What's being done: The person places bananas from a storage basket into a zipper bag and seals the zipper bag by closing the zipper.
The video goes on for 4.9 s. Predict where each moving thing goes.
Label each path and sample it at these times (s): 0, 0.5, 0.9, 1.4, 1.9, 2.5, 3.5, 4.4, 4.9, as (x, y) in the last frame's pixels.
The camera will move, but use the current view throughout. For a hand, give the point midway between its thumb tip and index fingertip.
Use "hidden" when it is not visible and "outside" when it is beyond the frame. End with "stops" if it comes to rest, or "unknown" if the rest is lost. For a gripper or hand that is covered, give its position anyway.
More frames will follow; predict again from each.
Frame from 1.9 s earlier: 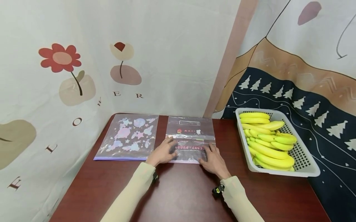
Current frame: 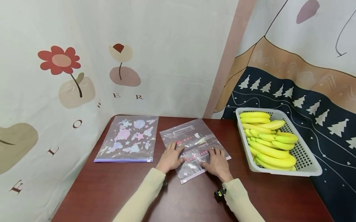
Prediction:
clear zipper bag with pink lettering: (194, 148) (193, 151) (192, 153) (192, 153) stops
left hand: (180, 153) (182, 159) (185, 165) (179, 154) (180, 158) (182, 161) (193, 160) (210, 158) (206, 159)
right hand: (200, 157) (202, 155) (204, 155) (198, 159) (199, 158) (200, 157) (215, 156) (212, 162) (208, 159)

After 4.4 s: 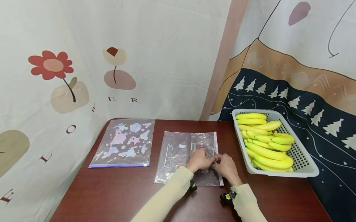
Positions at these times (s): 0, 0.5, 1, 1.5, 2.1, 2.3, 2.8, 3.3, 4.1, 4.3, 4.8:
clear zipper bag with pink lettering: (189, 157) (187, 158) (184, 159) (189, 158) (193, 150) (193, 148) (191, 151) (188, 157) (190, 158) (192, 156) (192, 156)
left hand: (207, 161) (203, 162) (199, 155) (198, 151) (177, 143) (170, 141) (160, 138) (166, 144) (172, 139) (174, 137) (172, 136)
right hand: (209, 165) (205, 162) (208, 150) (201, 149) (212, 143) (218, 142) (219, 143) (210, 146) (207, 141) (206, 137) (210, 138)

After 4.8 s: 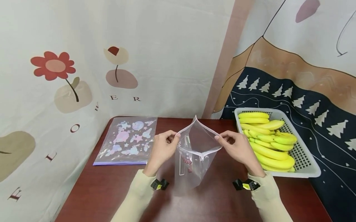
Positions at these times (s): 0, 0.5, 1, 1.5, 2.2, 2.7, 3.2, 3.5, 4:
large banana bunch: (273, 137) (273, 137) (273, 137) (272, 138) (270, 137) (273, 134) (272, 127) (269, 124) (266, 122)
right hand: (212, 139) (228, 130) (256, 131) (279, 143) (275, 143) (277, 138) (276, 130) (272, 127) (267, 125)

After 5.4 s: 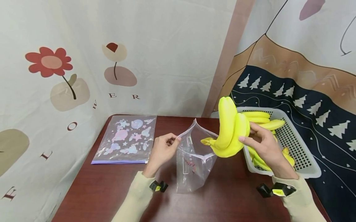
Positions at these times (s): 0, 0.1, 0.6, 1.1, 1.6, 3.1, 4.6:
clear zipper bag with pink lettering: (195, 157) (195, 158) (191, 163) (186, 162) (184, 161) (183, 147) (181, 156)
large banana bunch: (231, 131) (228, 131) (212, 139) (203, 148) (198, 150) stops
left hand: (176, 140) (176, 141) (179, 144) (178, 142) (178, 138) (183, 137) (189, 147)
right hand: (233, 130) (229, 132) (213, 142) (203, 151) (199, 155) (199, 157) (196, 152)

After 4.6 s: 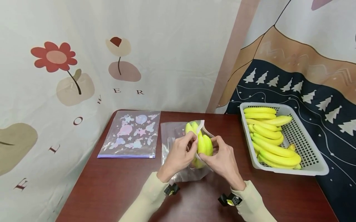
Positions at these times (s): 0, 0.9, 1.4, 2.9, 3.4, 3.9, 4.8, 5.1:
clear zipper bag with pink lettering: (185, 152) (195, 154) (196, 146) (197, 137) (191, 139) (191, 142) stops
large banana bunch: (200, 146) (194, 153) (193, 152) (195, 150) (189, 153) stops
left hand: (192, 143) (185, 133) (176, 122) (177, 116) (167, 120) (164, 121) (167, 122) (169, 122)
right hand: (200, 148) (204, 147) (209, 135) (210, 124) (203, 128) (210, 126) (241, 112) (249, 111)

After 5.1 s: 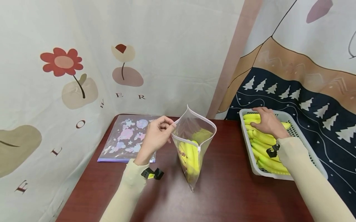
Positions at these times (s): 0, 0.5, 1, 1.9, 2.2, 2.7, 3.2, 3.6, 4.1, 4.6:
bunch of two bananas: (254, 118) (258, 119) (256, 119) (261, 113) (263, 111) (262, 108) (252, 107) (248, 106) (239, 98) (216, 116)
right hand: (248, 117) (256, 118) (255, 120) (259, 113) (261, 111) (263, 107) (255, 109) (249, 106) (237, 100) (211, 113)

